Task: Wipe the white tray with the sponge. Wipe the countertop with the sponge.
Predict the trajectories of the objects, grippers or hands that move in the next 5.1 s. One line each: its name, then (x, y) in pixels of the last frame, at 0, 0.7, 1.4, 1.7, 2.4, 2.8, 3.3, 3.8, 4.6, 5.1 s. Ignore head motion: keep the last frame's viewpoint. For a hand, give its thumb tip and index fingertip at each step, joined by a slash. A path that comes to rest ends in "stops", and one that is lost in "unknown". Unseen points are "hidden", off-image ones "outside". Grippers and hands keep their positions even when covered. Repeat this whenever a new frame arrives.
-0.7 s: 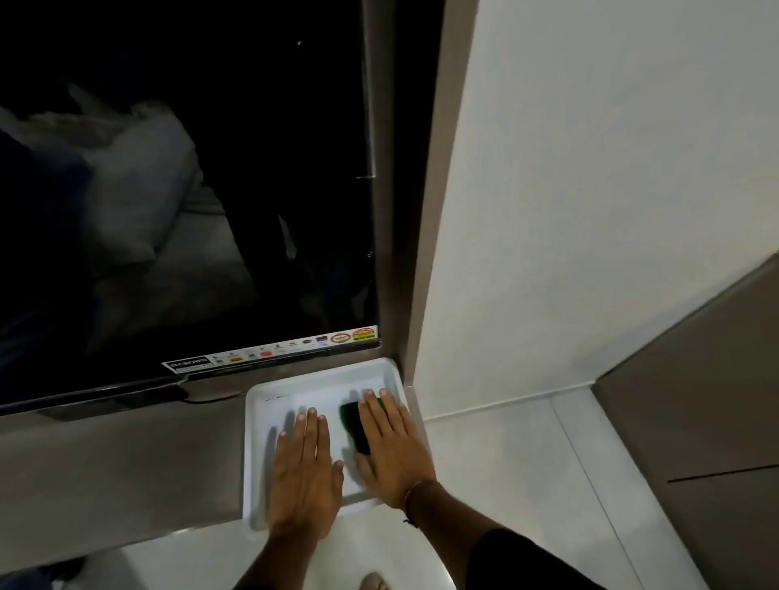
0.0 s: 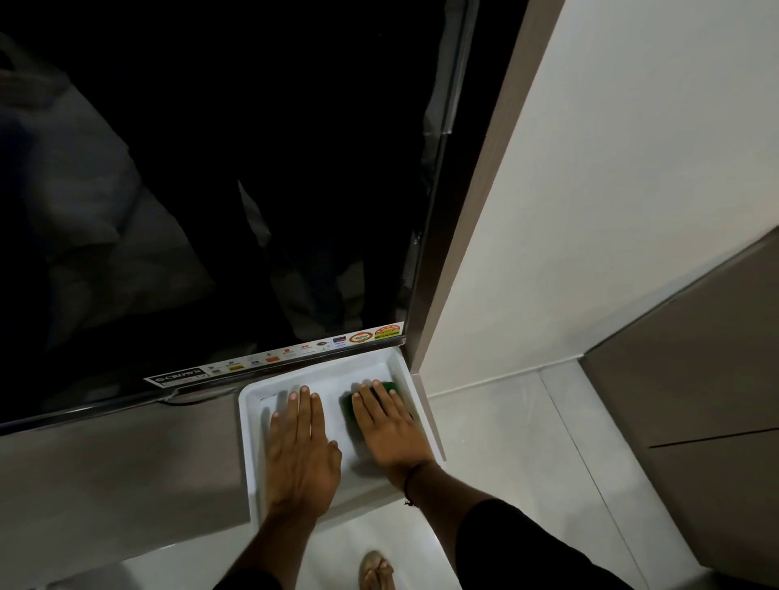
green sponge: (369, 406) (740, 392) outside outside outside outside outside outside outside outside
left hand: (336, 437)/(311, 392) (672, 411)/(673, 349) outside outside outside outside stops
right hand: (362, 430)/(358, 386) (727, 427)/(752, 373) outside outside outside outside outside outside outside outside

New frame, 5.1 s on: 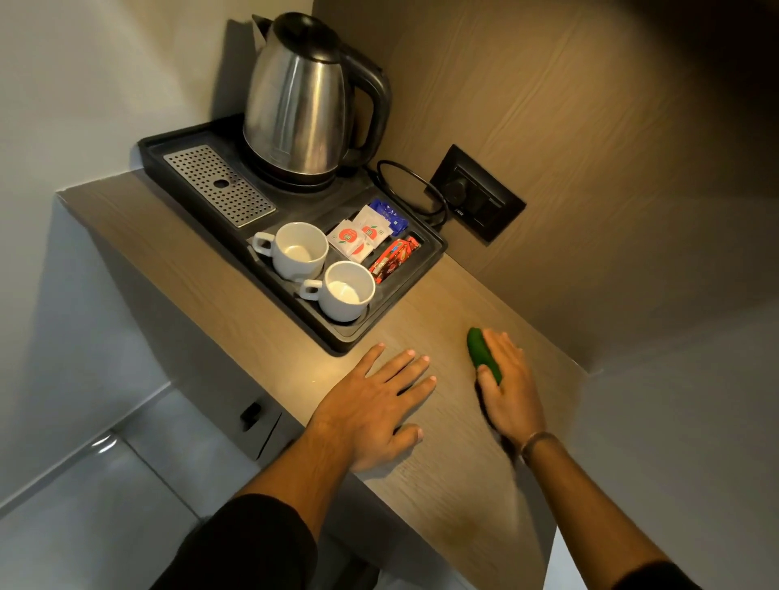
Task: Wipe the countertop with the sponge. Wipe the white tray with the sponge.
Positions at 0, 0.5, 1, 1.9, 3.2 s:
green sponge: (488, 354) (479, 322) (471, 382) (460, 467) hidden
left hand: (424, 424)/(435, 372) (423, 424)/(434, 372) (425, 425)/(435, 372) (351, 480)/(349, 396) unknown
right hand: (484, 368)/(485, 330) (466, 331)/(472, 299) (464, 397)/(472, 355) (437, 488)/(463, 438) unknown

